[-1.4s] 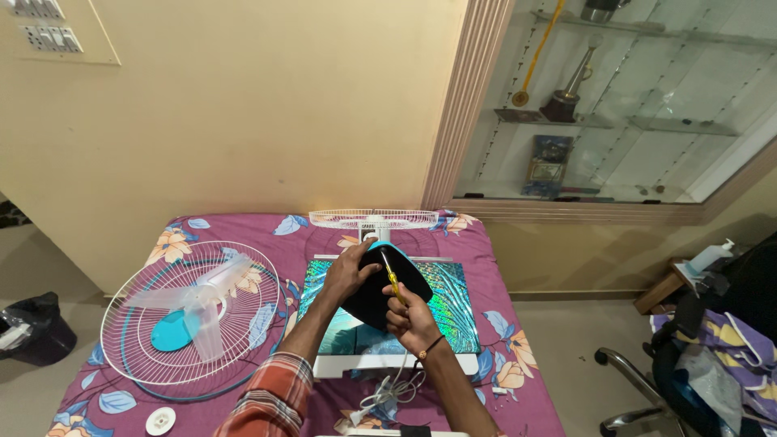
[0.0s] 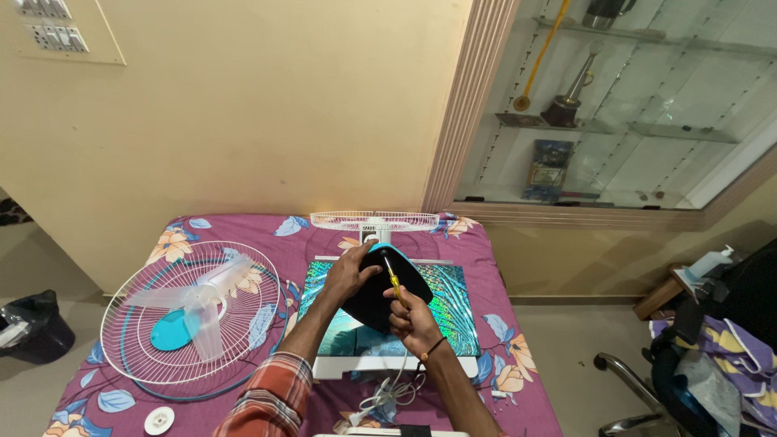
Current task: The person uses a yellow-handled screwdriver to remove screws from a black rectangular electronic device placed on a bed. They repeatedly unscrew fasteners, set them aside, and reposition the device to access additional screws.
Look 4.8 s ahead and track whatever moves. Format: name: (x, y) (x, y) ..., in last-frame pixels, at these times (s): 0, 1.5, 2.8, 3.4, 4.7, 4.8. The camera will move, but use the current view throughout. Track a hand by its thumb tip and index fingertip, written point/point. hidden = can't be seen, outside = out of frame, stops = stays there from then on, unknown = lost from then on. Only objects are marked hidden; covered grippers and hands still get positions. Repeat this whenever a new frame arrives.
left hand: (380, 270)/(375, 239) (379, 270)/(372, 241) (379, 254)/(372, 243) stops
right hand: (403, 287)/(388, 295) (398, 284)/(388, 293) (407, 295)/(392, 300) (405, 288)/(391, 294) (404, 278)/(409, 279) (402, 278)/(408, 278)

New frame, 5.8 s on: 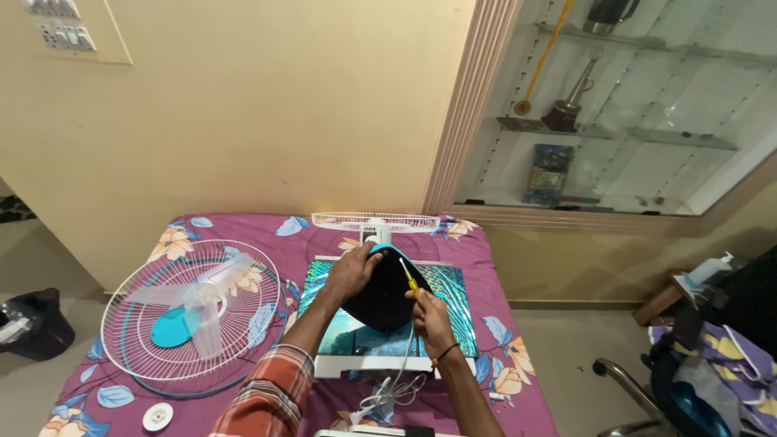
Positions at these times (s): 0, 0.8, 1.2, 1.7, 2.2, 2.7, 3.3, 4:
yellow-handled screwdriver: (412, 282) (395, 278) (394, 280) (397, 274) (398, 271) (396, 271) (404, 287) (393, 286)
left hand: (379, 254)/(373, 241) (378, 254)/(371, 240) (377, 254)/(370, 240) (377, 253)/(371, 242) (380, 254)/(373, 246) (379, 255)/(371, 245) (381, 276)/(374, 238) (386, 251)/(381, 244)
right hand: (422, 290)/(408, 296) (407, 284)/(391, 291) (406, 285)/(391, 292) (408, 281)/(396, 289) (402, 278)/(410, 282) (410, 287)/(407, 271) (415, 296)/(400, 301) (405, 294)/(390, 299)

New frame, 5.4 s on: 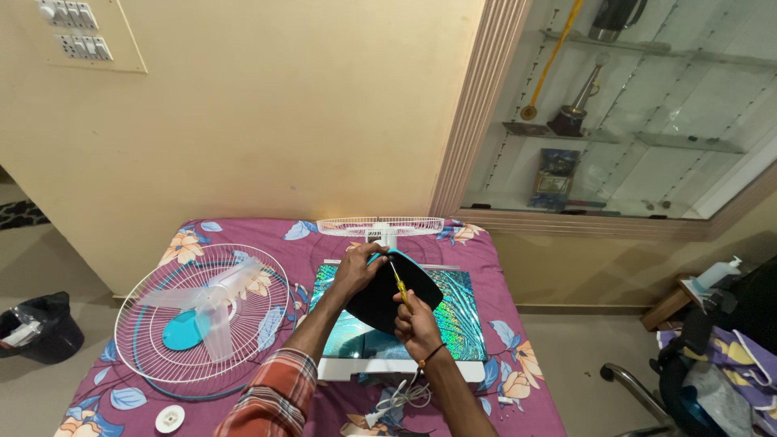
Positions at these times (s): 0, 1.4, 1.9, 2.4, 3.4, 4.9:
yellow-handled screwdriver: (401, 286) (418, 280) (398, 293) (398, 287) (400, 278) (465, 348)
left hand: (387, 257)/(386, 250) (386, 263)/(386, 248) (389, 255)/(384, 247) (388, 254)/(384, 247) (381, 256)/(382, 250) (385, 319)/(385, 301)
right hand: (412, 292)/(397, 300) (424, 287)/(416, 292) (410, 300)/(397, 305) (409, 294)/(394, 301) (402, 287)/(410, 292) (462, 345)/(467, 343)

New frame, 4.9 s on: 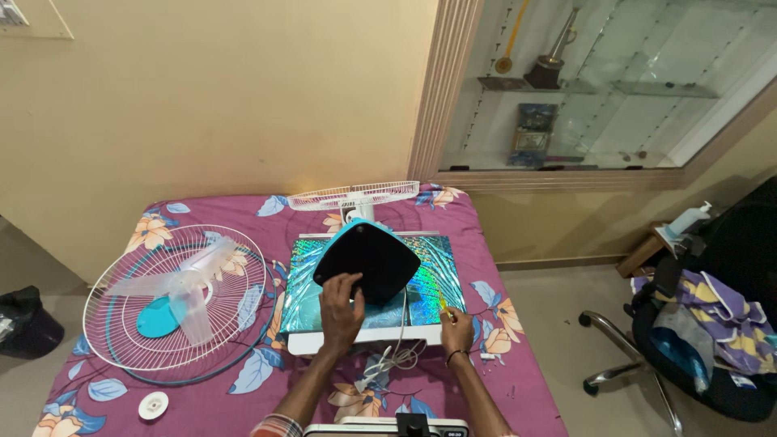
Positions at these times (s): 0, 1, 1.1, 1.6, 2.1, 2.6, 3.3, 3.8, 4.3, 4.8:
yellow-handled screwdriver: (446, 312) (437, 307) (436, 305) (429, 299) (423, 308) stops
left hand: (360, 293)/(358, 275) (364, 286)/(367, 278) (361, 286)/(364, 276) (358, 286)/(362, 277) (365, 276)/(369, 267) (365, 271)/(369, 260) (315, 263)/(319, 252) (314, 258)/(318, 246) (349, 236)/(347, 215) (346, 235)/(352, 223)
right hand: (441, 310)/(447, 308) (430, 303)/(441, 302) (431, 302)/(443, 299) (425, 305)/(436, 302) (441, 297)/(446, 292) (441, 287)/(444, 284) (408, 254)/(412, 252) (370, 240)/(376, 238) (360, 239)/(371, 236) (353, 236)/(364, 236)

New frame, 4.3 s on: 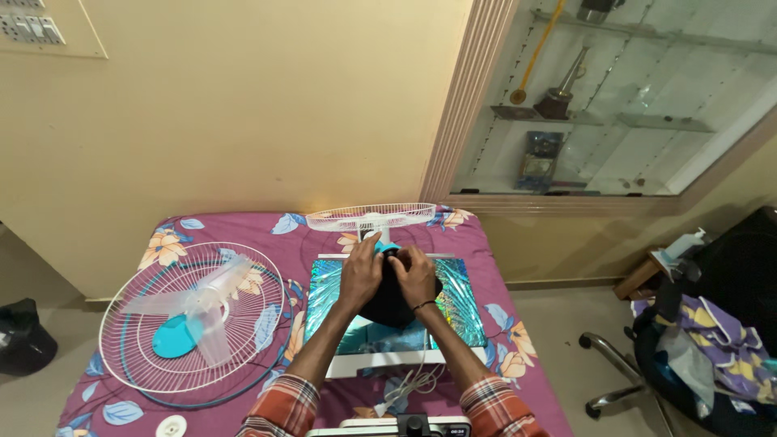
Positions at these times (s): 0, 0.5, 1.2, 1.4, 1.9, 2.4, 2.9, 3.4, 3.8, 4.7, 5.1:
small black rubber foot: hidden hidden hidden hidden hidden (391, 263) (420, 271) (451, 287) (470, 285) (463, 274) (467, 276)
left hand: (381, 254)/(380, 233) (376, 252)/(381, 240) (374, 252)/(379, 239) (374, 251)/(379, 238) (373, 252)/(378, 239) (373, 251)/(377, 239) (374, 264)/(372, 249) (445, 279)/(444, 270) (470, 280)/(471, 282) (459, 272)/(464, 277) (460, 270)/(462, 278)
right hand: (391, 257)/(401, 254) (385, 253)/(395, 254) (381, 256)/(391, 251) (381, 256)/(390, 252) (387, 257)/(385, 245) (390, 262)/(395, 258) (420, 272)/(424, 268) (451, 290)/(453, 286) (471, 286)/(469, 281) (465, 274)/(464, 268) (469, 275)/(466, 272)

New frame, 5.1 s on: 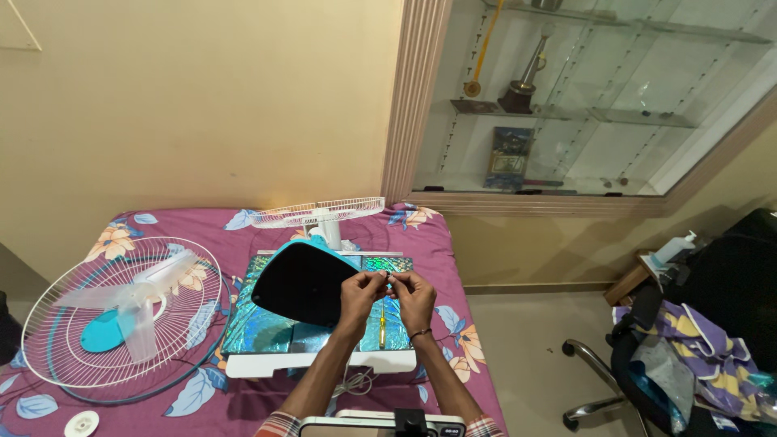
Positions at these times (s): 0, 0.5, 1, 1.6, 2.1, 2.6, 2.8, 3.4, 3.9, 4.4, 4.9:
small black rubber foot: (390, 278) (378, 284) (394, 312) (400, 366) (402, 405) (404, 407) (404, 403) (400, 413) (409, 412) (417, 412) (419, 413)
small metal screw: (393, 277) (405, 292) (445, 329) (461, 390) (457, 429) (438, 415) (437, 407) (428, 411) (453, 422) (440, 419) (436, 415)
left hand: (382, 272)/(386, 280) (377, 287)/(378, 275) (392, 309)/(400, 307) (406, 367)/(409, 354) (406, 408)/(406, 395) (407, 406)/(405, 395) (407, 403)/(404, 394) (403, 414)/(400, 402) (419, 417)/(416, 409) (414, 413)/(412, 404) (415, 421)/(408, 399)
right hand: (393, 277)/(391, 274) (410, 292)/(409, 288) (447, 330)/(444, 326) (461, 391)/(462, 388) (452, 428)/(455, 425) (437, 414)/(438, 411) (436, 409)/(437, 406) (431, 415)/(428, 409) (454, 423)/(454, 416) (439, 424)/(439, 417) (436, 422)/(436, 412)

